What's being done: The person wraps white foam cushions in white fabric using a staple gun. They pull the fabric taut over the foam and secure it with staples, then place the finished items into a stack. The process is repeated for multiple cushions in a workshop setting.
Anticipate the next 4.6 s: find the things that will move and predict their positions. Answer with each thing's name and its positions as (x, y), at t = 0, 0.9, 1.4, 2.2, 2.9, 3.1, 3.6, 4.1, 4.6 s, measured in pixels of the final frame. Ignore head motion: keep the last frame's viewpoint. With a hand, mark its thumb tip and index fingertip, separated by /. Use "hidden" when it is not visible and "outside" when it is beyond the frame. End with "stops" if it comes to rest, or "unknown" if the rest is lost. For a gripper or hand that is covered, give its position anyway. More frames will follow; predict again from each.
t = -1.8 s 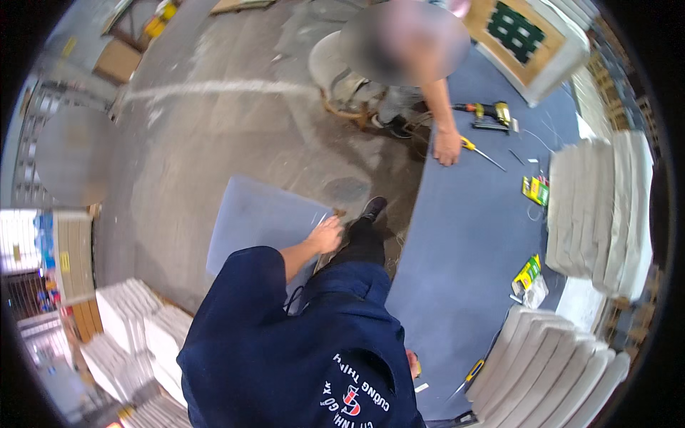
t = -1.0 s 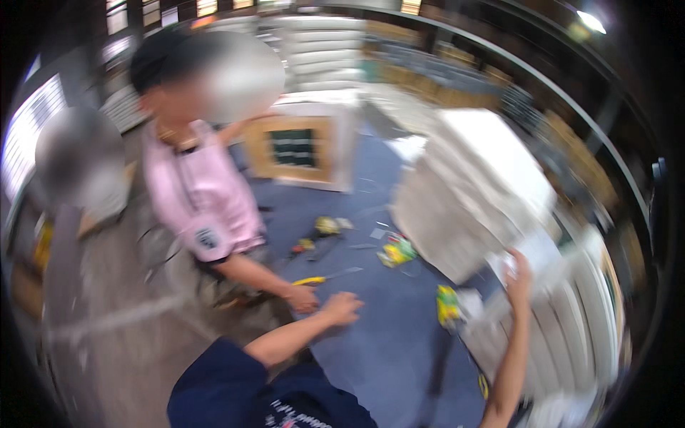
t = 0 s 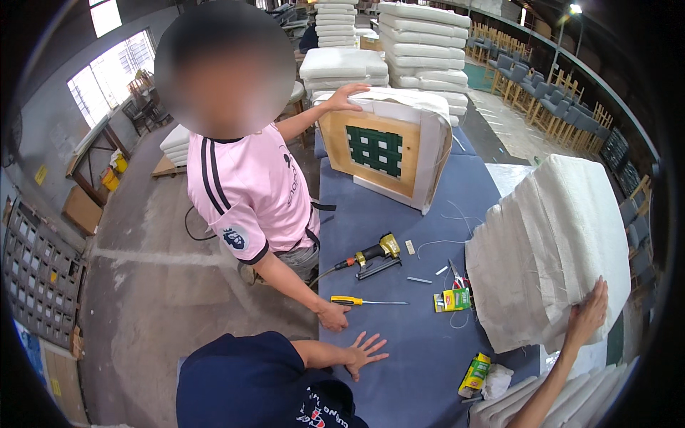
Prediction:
white fabric seat cushion with wooden base: (586, 233) (620, 250) hidden outside outside hidden hidden hidden outside
left hand: (353, 381)/(389, 354) (388, 351)/(399, 339) (527, 191)/(504, 78) (416, 424)/(473, 378) outside outside outside outside outside

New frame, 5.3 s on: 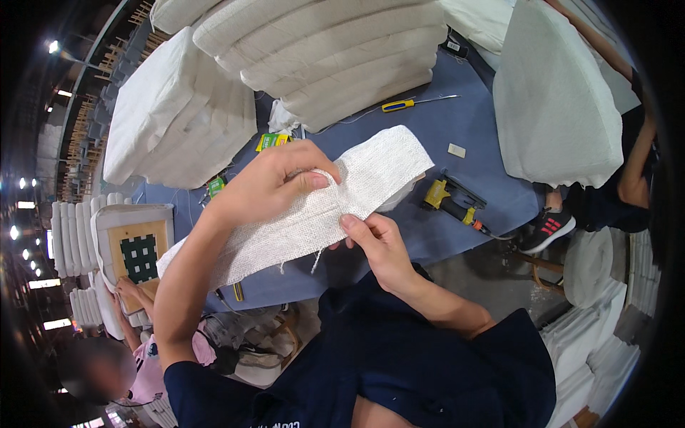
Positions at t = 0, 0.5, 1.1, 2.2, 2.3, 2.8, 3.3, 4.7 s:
white fabric seat cushion with wooden base: (300, 212) (284, 183) (294, 179) (276, 188) (277, 189) (271, 199) (293, 243) (285, 258)
yellow and black staple gun: (452, 201) (452, 201) (452, 201) (408, 218) (386, 221) (365, 203) (453, 226) (453, 226)
left hand: (322, 193)/(337, 175) (276, 193)/(325, 143) (296, 182)/(341, 139) (329, 167)/(340, 132) (330, 168)/(343, 132) (323, 171)/(343, 130) (325, 329)/(323, 325) (165, 306)/(166, 300)
right hand: (346, 221)/(334, 233) (326, 189)/(325, 199) (333, 172)/(327, 187) (400, 231)/(401, 192) (378, 232)/(385, 193) (366, 215)/(369, 187) (379, 246)/(409, 205) (366, 262)/(344, 207)

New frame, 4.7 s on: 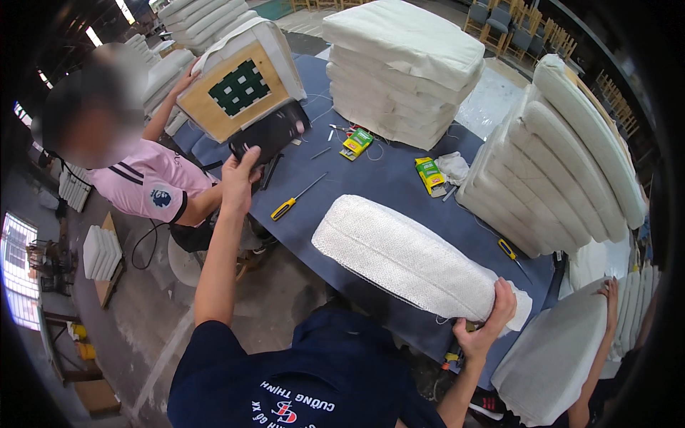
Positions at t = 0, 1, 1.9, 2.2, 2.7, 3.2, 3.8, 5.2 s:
white fabric seat cushion with wooden base: (415, 260) (417, 255) (429, 223) (434, 238) (468, 271) (498, 295) (500, 273) (504, 239)
black smartphone: (270, 133) (295, 155) (272, 175) (300, 170) (475, 145) (608, 294) hidden hidden
left hand: (253, 150)/(255, 147) (265, 148)/(289, 136) (282, 195)/(265, 166) (305, 194)/(295, 169) (442, 145)/(466, 123) (612, 306)/(608, 278) (636, 306)/(637, 290) (395, 134)/(415, 114)
right hand: (461, 319)/(498, 284) (465, 315)/(502, 280) (486, 284)/(519, 248) (481, 303)/(518, 265) (455, 302)/(497, 267) (453, 299)/(492, 271) (449, 277)/(484, 246) (538, 288)/(589, 264)

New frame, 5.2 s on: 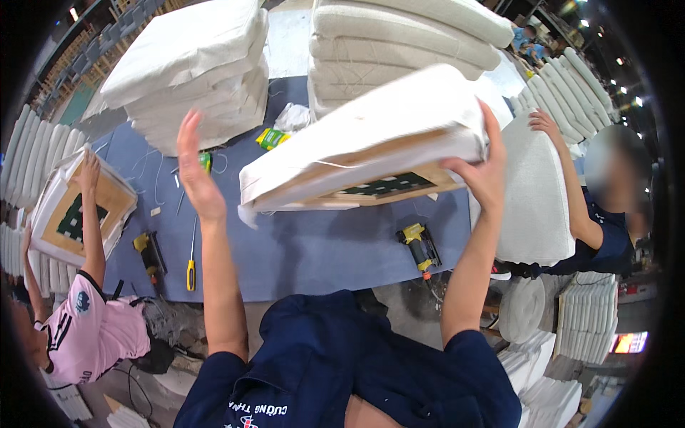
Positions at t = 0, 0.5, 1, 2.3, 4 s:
white fabric seat cushion with wooden base: (364, 150) (417, 138) (381, 200) (339, 167) (279, 164)
left hand: (186, 159)/(197, 120) (294, 98)/(308, 81) (326, 221)/(337, 191) (325, 225)/(339, 208) (266, 216)/(235, 170)
right hand: (436, 163)/(473, 102) (525, 187)/(512, 172) (405, 221)/(398, 206) (350, 225)/(344, 229) (408, 253)/(426, 233)

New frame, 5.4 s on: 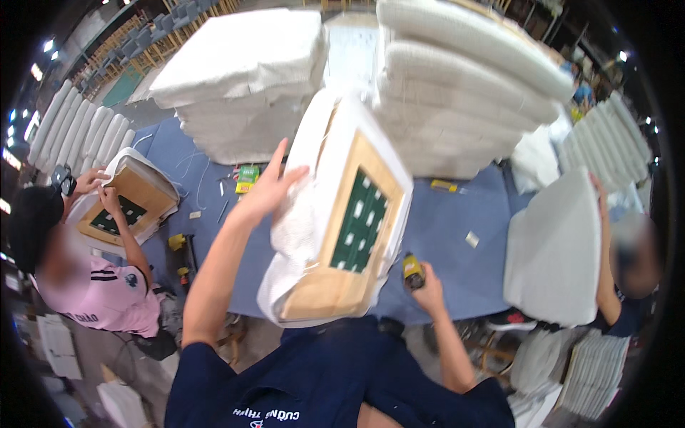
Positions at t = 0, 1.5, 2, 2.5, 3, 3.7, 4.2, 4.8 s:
white fabric seat cushion with wooden base: (337, 209) (369, 186) (336, 169) (366, 232) (387, 237) (371, 225) (368, 219) (314, 224)
yellow and black staple gun: (413, 272) (443, 285) stops
left hand: (306, 170)/(283, 144) (359, 219)/(353, 116) (324, 191)/(316, 133) (394, 244)/(424, 176) (398, 274)/(414, 248) (340, 237)/(358, 229) (346, 276)/(366, 242) (228, 220)/(282, 225)
right hand: (407, 281)/(419, 261) (394, 196)/(400, 169) (375, 225)/(377, 208) (457, 285)/(414, 236) (437, 278)/(414, 252) (398, 265)/(366, 255) (392, 262)/(365, 262) (326, 296)/(311, 291)

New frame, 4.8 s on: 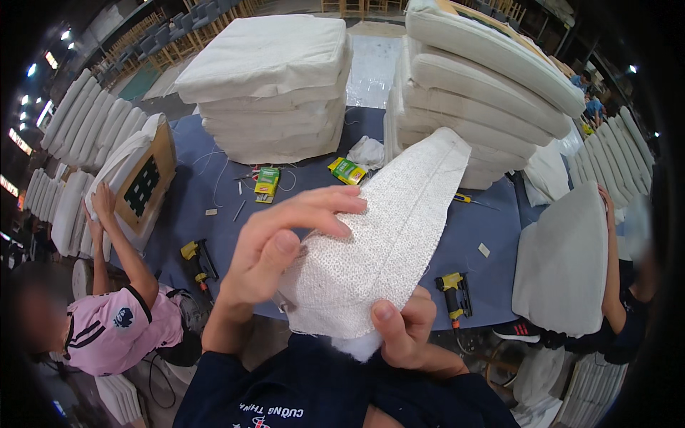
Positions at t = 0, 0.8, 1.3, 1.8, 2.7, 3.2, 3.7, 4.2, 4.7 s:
white fabric seat cushion with wooden base: (369, 235) (388, 194) (347, 170) (358, 187) (411, 191) (361, 233) (352, 215) (442, 230) (423, 257)
yellow and black staple gun: (454, 295) (454, 295) (457, 296) (450, 259) (448, 307) (467, 300) stops
left hand: (288, 228)/(337, 235) (379, 221)/(352, 151) (322, 176)/(328, 134) (337, 194)/(339, 141) (318, 193)/(314, 136) (229, 220)/(240, 172) (284, 277)/(287, 212) (344, 296)/(353, 245) (393, 263)/(411, 194)
right hand: (373, 307)/(355, 301) (374, 251)/(354, 232) (448, 273)/(466, 259) (437, 267)/(441, 260) (375, 286)/(396, 246) (397, 289)/(431, 265) (392, 220)/(409, 184) (430, 215)/(445, 191) (434, 297)/(428, 300)

